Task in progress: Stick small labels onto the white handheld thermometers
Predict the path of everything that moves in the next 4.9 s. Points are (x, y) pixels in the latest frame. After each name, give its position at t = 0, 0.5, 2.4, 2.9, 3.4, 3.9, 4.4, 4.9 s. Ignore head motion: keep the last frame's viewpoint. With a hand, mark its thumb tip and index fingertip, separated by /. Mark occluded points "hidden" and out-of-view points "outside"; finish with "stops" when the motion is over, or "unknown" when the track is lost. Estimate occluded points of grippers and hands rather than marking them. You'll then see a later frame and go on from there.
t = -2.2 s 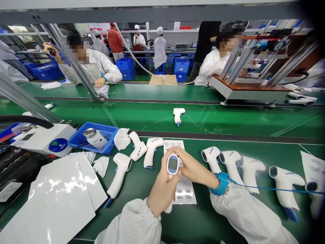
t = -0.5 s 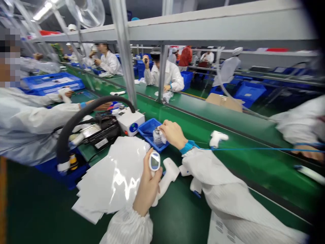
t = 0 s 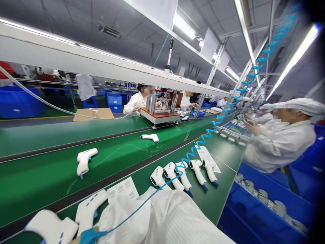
white handheld thermometer: hidden outside (137, 190) (152, 196) (149, 193) stops

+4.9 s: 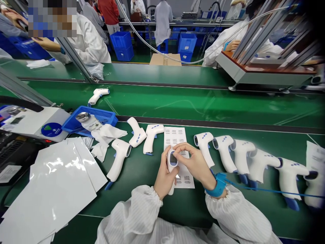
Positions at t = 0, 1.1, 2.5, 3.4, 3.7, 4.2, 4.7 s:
left hand: (178, 165)/(170, 146) (174, 162)/(168, 147) (175, 172)/(168, 146) (176, 171)/(168, 146) (174, 162)/(168, 147) stops
right hand: (175, 153)/(176, 155) (174, 152)/(175, 154) (174, 156)/(175, 158) (174, 152)/(175, 154) (174, 152)/(175, 154) (174, 152)/(175, 153) (171, 155)/(171, 151)

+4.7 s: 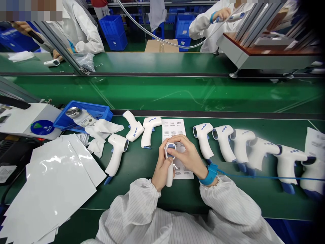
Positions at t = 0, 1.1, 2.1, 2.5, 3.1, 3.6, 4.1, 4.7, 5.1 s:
white handheld thermometer: (170, 161) (167, 89) stops
white handheld thermometer: (149, 129) (148, 130) (168, 165) stops
left hand: (171, 154)/(167, 140) (153, 145)/(149, 131) (176, 157)/(165, 140) (177, 157)/(167, 140) (177, 159)/(167, 140) (176, 161)/(167, 141) (174, 163)/(167, 141) (171, 157)/(165, 141) (170, 157)/(165, 141)
right hand: (169, 148)/(169, 144) (166, 116)/(162, 106) (180, 166)/(176, 168) (180, 182)/(180, 187) (172, 150)/(172, 152) (172, 148)/(172, 149) stops

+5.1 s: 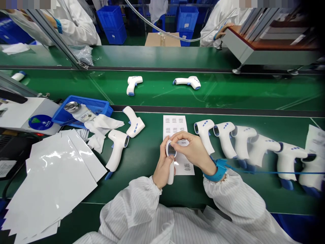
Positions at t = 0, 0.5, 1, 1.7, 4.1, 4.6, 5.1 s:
white handheld thermometer: (171, 159) (171, 159) (165, 131) (144, 75) stops
white handheld thermometer: hidden hidden hidden hidden hidden (160, 158) (172, 158)
left hand: (171, 153)/(166, 137) (174, 156)/(168, 138) (177, 163)/(159, 129) (142, 137)/(146, 130) unknown
right hand: (173, 143)/(173, 145) (172, 142)/(170, 142) (173, 143)/(168, 133) unknown

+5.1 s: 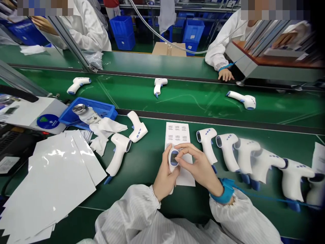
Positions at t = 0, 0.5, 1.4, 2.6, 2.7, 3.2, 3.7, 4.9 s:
left hand: (179, 164)/(169, 144) (179, 165)/(170, 144) (180, 166)/(171, 145) (177, 163)/(170, 145) (175, 162)/(169, 145) (173, 163)/(169, 146) (174, 158)/(172, 146) (179, 168)/(171, 143)
right hand: (178, 158)/(178, 160) (176, 154)/(177, 155) (177, 153)/(177, 154) (176, 152)/(177, 154) (176, 152)/(177, 154) (176, 152)/(177, 154) (175, 152)/(176, 154) (172, 158)/(175, 144)

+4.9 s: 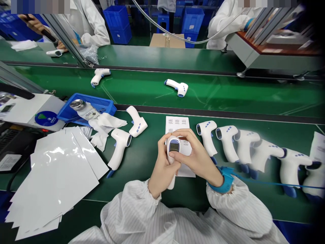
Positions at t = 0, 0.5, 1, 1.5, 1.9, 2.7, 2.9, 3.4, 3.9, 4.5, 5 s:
white handheld thermometer: (173, 158) (168, 158) (153, 142) (142, 129) (147, 117) (172, 55) stops
white thermometer with blue end cap: (177, 87) (177, 87) (177, 87) (177, 87) (177, 87) (143, 77) (147, 118) (170, 149) (171, 144) stops
left hand: (179, 160)/(171, 136) (178, 164)/(168, 135) (178, 153)/(154, 120) (167, 131)/(150, 109) (155, 125)/(145, 107) unknown
right hand: (172, 150)/(175, 136) (170, 152)/(167, 135) (166, 147)/(159, 135) (167, 134)/(156, 142) (164, 126)/(164, 124) (146, 81)/(147, 83) (159, 112)/(157, 112) (183, 139)/(180, 139) (179, 139)/(178, 142) (175, 134)/(175, 135) (175, 130)/(174, 131)

